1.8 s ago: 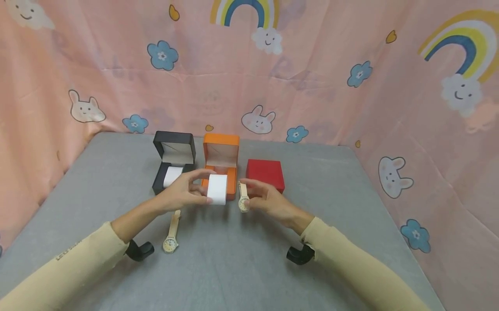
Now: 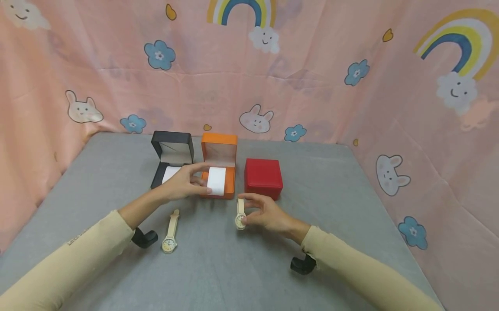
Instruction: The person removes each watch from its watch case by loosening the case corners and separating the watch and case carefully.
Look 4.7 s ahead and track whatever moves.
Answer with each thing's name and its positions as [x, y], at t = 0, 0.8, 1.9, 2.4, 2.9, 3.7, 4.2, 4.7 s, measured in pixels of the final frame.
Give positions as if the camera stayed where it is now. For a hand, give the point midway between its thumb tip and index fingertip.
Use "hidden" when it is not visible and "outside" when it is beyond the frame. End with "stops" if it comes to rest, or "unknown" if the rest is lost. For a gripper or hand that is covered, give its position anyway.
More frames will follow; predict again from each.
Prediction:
round-faced cream wristwatch: [240, 216] [237, 231] [229, 239] [230, 237] stops
right hand: [247, 207] [243, 222] [234, 237] [236, 231] [237, 230] [238, 226] [242, 221] [244, 212]

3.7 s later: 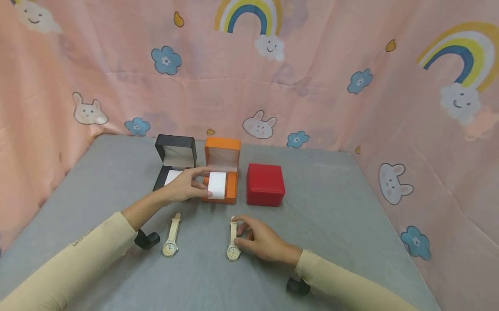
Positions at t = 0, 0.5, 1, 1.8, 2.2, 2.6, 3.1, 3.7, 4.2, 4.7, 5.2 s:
right hand: [240, 231] [243, 226] [246, 216] [248, 209] [248, 208] stops

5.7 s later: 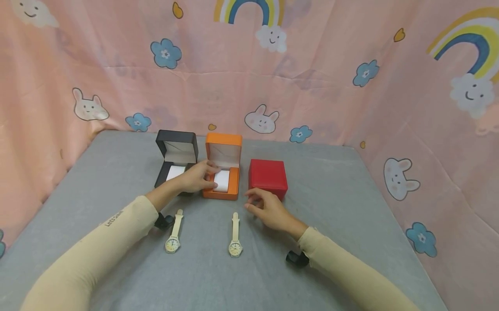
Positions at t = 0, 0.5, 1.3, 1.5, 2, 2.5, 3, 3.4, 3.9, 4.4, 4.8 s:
left hand: [227, 176] [227, 176] [227, 173] [227, 172] [235, 170] [248, 169] [254, 166] [257, 163] [265, 164] [269, 165] [271, 167]
right hand: [252, 201] [253, 200] [256, 198] [257, 196] [267, 188] [278, 182] [283, 174] [288, 172] [293, 170] [294, 170] [290, 176]

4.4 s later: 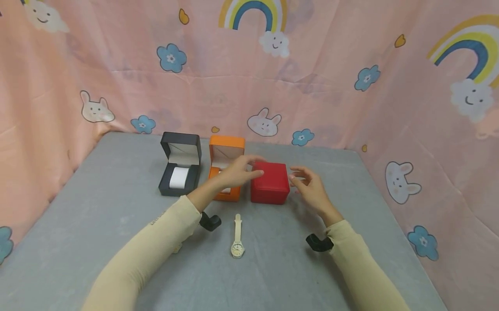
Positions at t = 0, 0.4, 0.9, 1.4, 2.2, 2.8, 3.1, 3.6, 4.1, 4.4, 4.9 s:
left hand: [272, 167] [273, 169] [275, 174] [273, 180] [273, 182] [272, 179] [273, 178] [273, 178] [274, 176] [274, 174] [275, 170]
right hand: [296, 172] [292, 178] [288, 181] [290, 180] [283, 184] [284, 182] [284, 183] [285, 183] [284, 184] stops

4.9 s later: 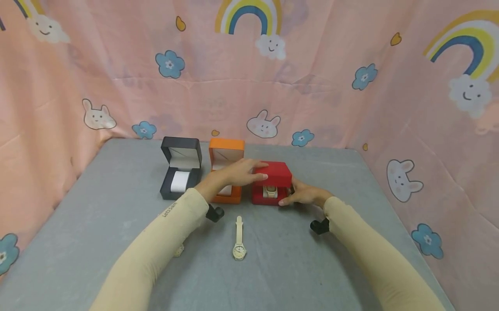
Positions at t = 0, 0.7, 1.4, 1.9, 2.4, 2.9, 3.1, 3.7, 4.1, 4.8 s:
left hand: [274, 171] [275, 166] [275, 154] [271, 158] [270, 148] [269, 145] [269, 146] [270, 146] [269, 145] [270, 152]

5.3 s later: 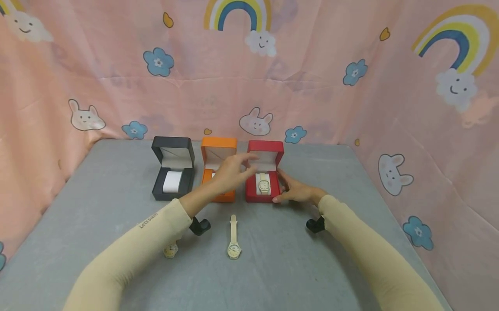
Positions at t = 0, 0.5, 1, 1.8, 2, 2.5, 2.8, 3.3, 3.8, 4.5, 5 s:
left hand: [265, 163] [267, 167] [269, 179] [269, 181] [268, 182] [269, 182] [270, 182] [268, 182] [269, 183] [270, 181] [270, 178]

